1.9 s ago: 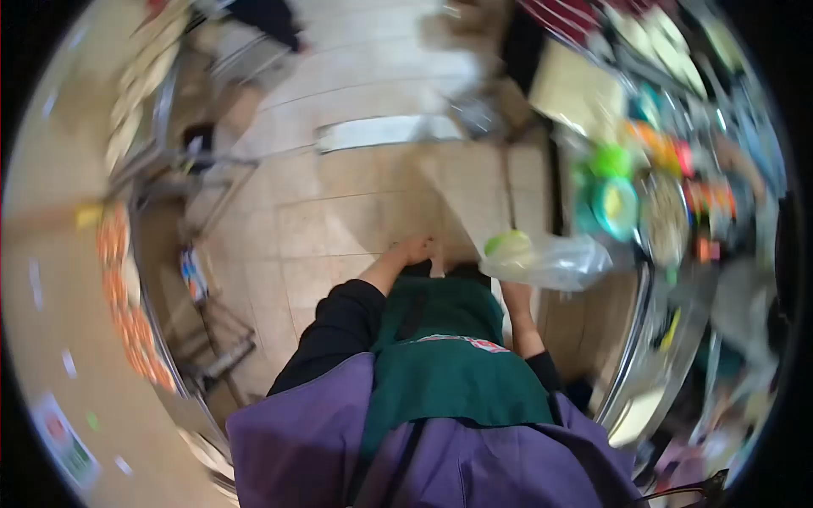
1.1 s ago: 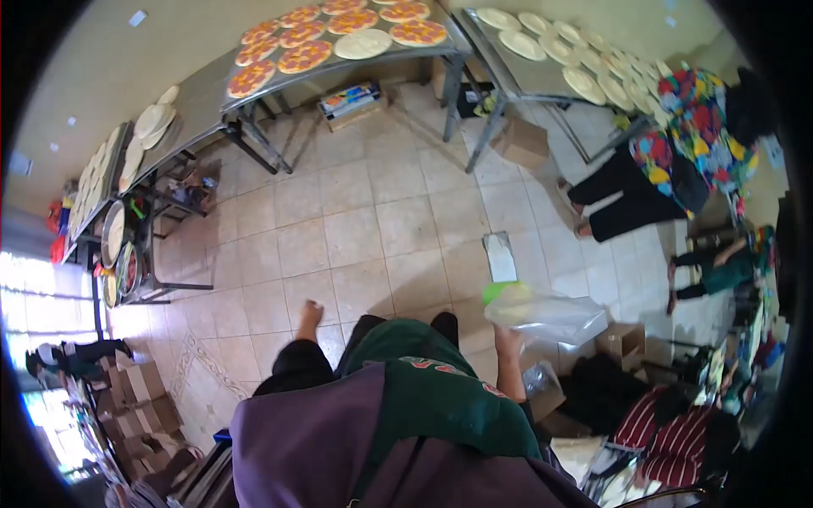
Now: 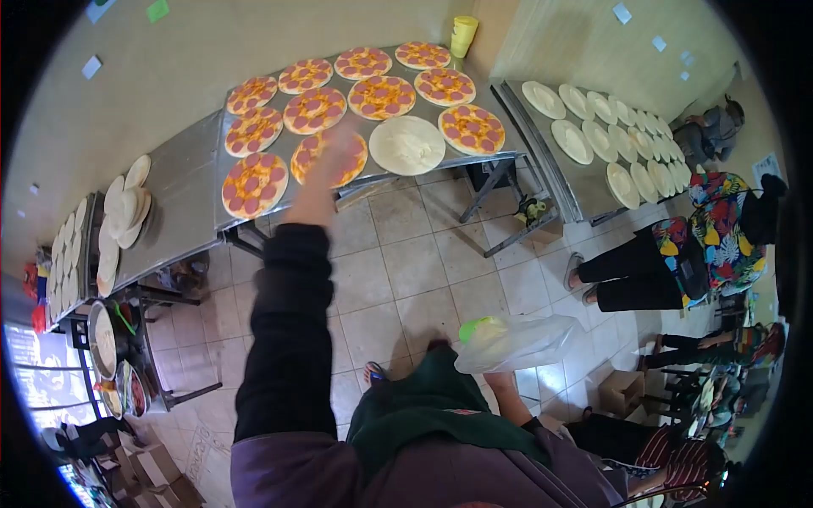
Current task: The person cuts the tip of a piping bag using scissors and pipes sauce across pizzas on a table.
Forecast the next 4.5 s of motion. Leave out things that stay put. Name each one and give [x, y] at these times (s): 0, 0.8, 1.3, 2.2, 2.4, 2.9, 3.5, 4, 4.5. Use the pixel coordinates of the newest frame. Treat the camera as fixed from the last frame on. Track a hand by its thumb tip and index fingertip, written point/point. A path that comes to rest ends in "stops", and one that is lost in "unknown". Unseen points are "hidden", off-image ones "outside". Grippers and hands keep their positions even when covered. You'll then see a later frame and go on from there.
clear piping bag of cream sauce: [508, 344] [489, 251] [473, 197] [287, 269] [213, 317] [138, 415] [136, 425] [122, 407] [119, 401]
green plastic cup: [475, 331] [464, 234] [455, 180] [293, 302] [237, 335] [153, 422] [139, 416] [121, 399] [120, 389]
left hand: [366, 127]/[365, 129] [386, 56]/[392, 60] [465, 104]/[489, 98] [262, 293]/[247, 260] [208, 341]/[190, 318] [144, 418]/[134, 406] [132, 420]/[137, 414] [118, 403]/[126, 399] [115, 397]/[123, 390]

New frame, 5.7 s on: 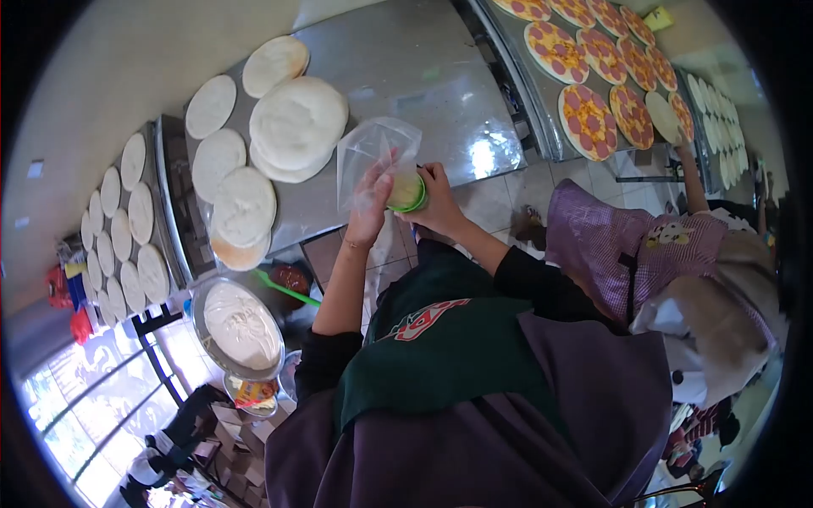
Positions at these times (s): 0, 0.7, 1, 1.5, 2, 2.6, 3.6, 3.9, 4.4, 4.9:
clear piping bag of cream sauce: [385, 169] [437, 150] [432, 140] [419, 114] [406, 110] [446, 81] [485, 58] [486, 45] [471, 31] [446, 62]
green plastic cup: [406, 193] [428, 175] [435, 169] [433, 149] [425, 143] [455, 115] [491, 80] stops
black-handled scissors: [420, 170] [445, 157] [454, 153] [472, 154] [478, 163] [489, 173] [495, 94] [502, 94] [537, 104] [551, 107]
left hand: [393, 180]/[384, 151] [445, 170]/[450, 153] [447, 161]/[452, 142] [432, 123]/[443, 116] [421, 113]/[428, 106] [464, 84]/[458, 72] [501, 63]/[499, 70] [491, 42]/[494, 51] outside/[447, 7] [407, 45]/[414, 44]
right hand: [403, 214]/[412, 172] [430, 174]/[437, 142] [451, 173]/[460, 147] [485, 165]/[490, 155] [487, 186]/[488, 177] [498, 176]/[497, 172] [501, 97]/[502, 93] [512, 101]/[511, 90] [547, 111]/[538, 101] [561, 119]/[553, 96]

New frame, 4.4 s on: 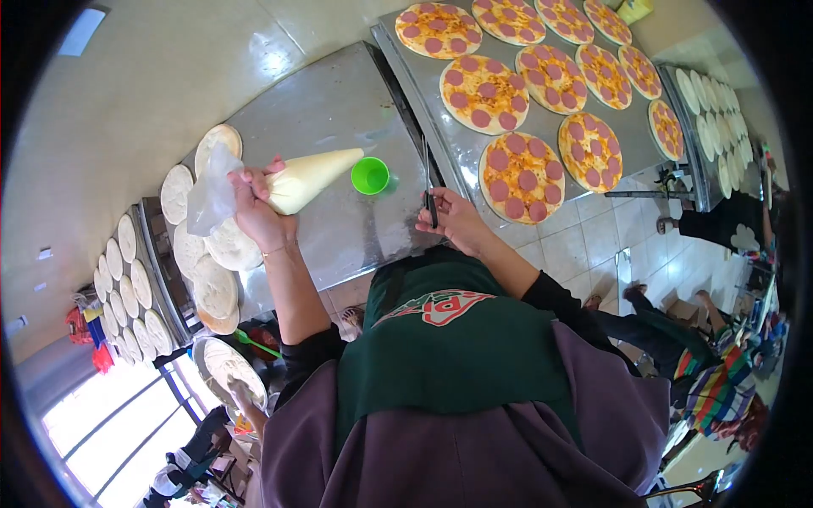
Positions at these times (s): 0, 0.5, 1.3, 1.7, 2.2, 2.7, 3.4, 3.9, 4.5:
clear piping bag of cream sauce: [290, 184] [292, 208] [301, 246] [273, 259] [261, 259] [267, 251] [268, 252] [275, 236] [307, 188]
black-handled scissors: [429, 194] [424, 217] [436, 176] [439, 189] [397, 243] [398, 233] [391, 233] [390, 231] [422, 179]
left hand: [233, 176]/[252, 178] [253, 203]/[251, 210] [237, 247]/[242, 256] [205, 272]/[212, 286] [188, 281]/[195, 298] [197, 273]/[197, 293] [195, 272]/[199, 291] [210, 250]/[212, 265] [276, 176]/[285, 181]
right hand: [428, 214]/[425, 196] [421, 243]/[415, 211] [416, 202]/[428, 174] [423, 226]/[425, 189] [399, 296]/[389, 243] [397, 284]/[391, 228] [391, 278]/[385, 229] [392, 270]/[387, 228] [415, 194]/[426, 181]

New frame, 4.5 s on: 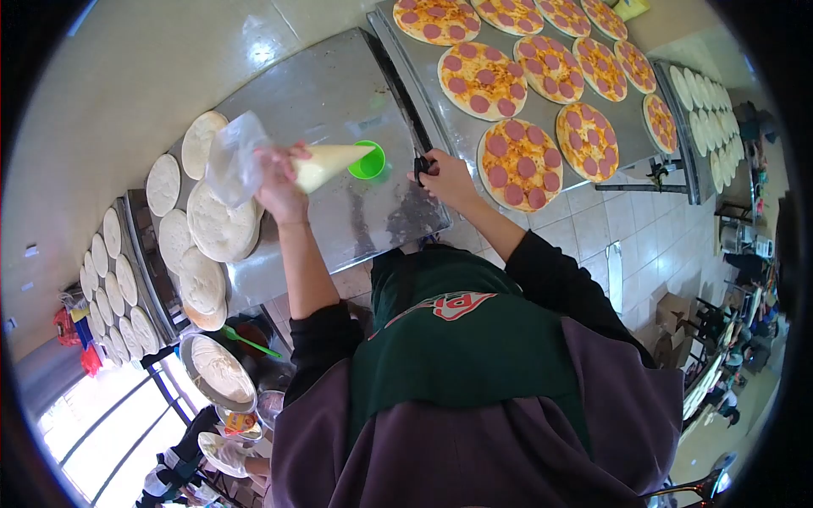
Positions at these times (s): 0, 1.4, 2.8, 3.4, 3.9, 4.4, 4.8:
clear piping bag of cream sauce: [302, 166] [564, 128] [609, 144] [592, 132] [584, 120] [606, 147] [559, 95]
left hand: [270, 153]/[280, 158] [560, 137]/[576, 116] [620, 137]/[625, 139] [609, 114]/[621, 112] [602, 101]/[612, 99] [621, 136]/[628, 137] [570, 67]/[574, 72]
right hand: [414, 177]/[425, 165] [520, 135]/[535, 105] [593, 135]/[600, 128] [581, 118]/[587, 112] [573, 107]/[581, 102] [589, 138]/[597, 131] [541, 110]/[559, 89]

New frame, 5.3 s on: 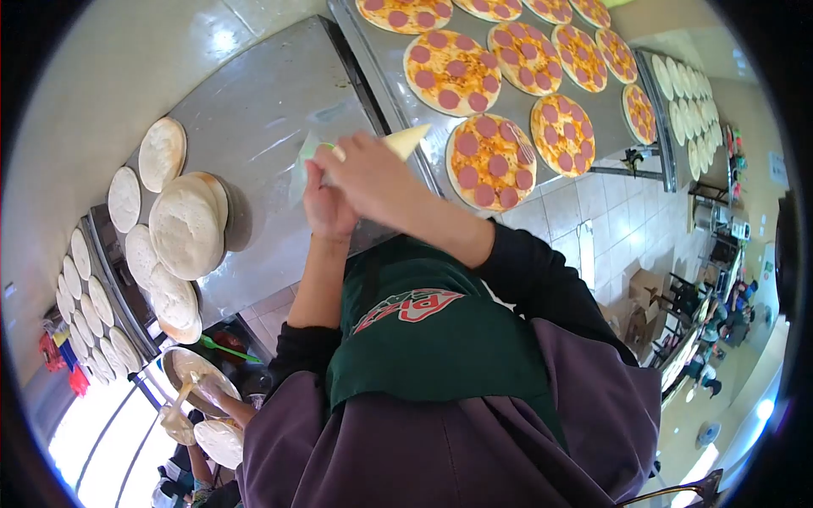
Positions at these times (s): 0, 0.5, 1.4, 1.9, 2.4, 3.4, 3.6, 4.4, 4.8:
clear piping bag of cream sauce: [375, 150] [278, 200] [285, 219] [288, 234] [287, 246] [302, 250] [286, 249] [266, 247] [256, 236]
left hand: [307, 160]/[329, 158] [236, 199]/[246, 207] [277, 211]/[290, 192] [284, 226]/[296, 206] [284, 235]/[297, 215] [284, 246]/[297, 230] [270, 248]/[280, 230] [251, 247]/[255, 229] [242, 235]/[248, 219]
right hand: [341, 178]/[330, 149] [326, 169]/[320, 150] [274, 178]/[277, 169] [270, 192]/[271, 181] [266, 207]/[265, 195] [283, 227]/[281, 218] [286, 360]/[281, 355] outside [347, 210]/[342, 201]

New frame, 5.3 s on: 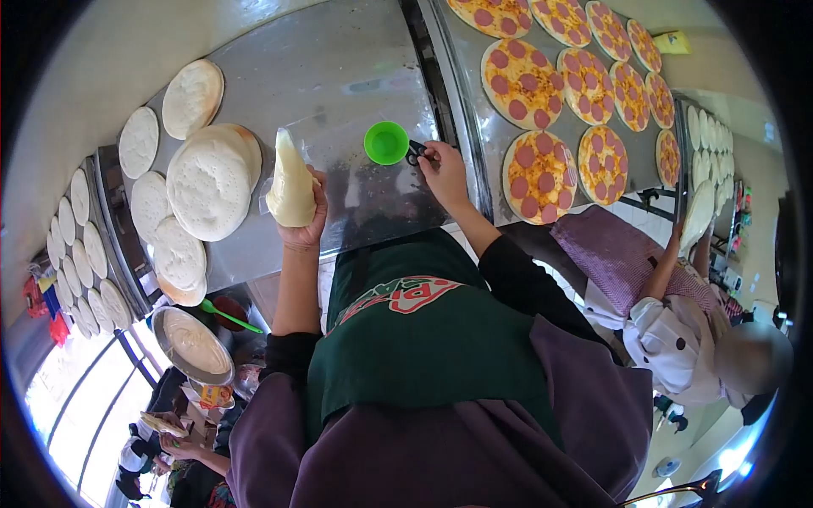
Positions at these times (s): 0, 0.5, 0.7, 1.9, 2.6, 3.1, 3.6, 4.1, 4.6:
clear piping bag of cream sauce: [291, 190] [301, 191] [311, 196] [349, 216] [377, 226] [384, 236] stops
black-handled scissors: [414, 150] [427, 167] [436, 175] [432, 181] [464, 209] [472, 220] [470, 223] [467, 219] [466, 217]
left hand: [272, 185]/[288, 167] [283, 185]/[298, 170] [292, 188]/[308, 174] [328, 211]/[349, 196] [353, 218]/[376, 207] [364, 228]/[389, 218] stops
right hand: [422, 159]/[427, 146] [432, 177]/[439, 162] [440, 189]/[449, 173] [437, 194]/[437, 174] [480, 242]/[465, 197] [489, 251]/[475, 210] [487, 253]/[474, 215] [486, 248]/[470, 214] [485, 242]/[469, 212]

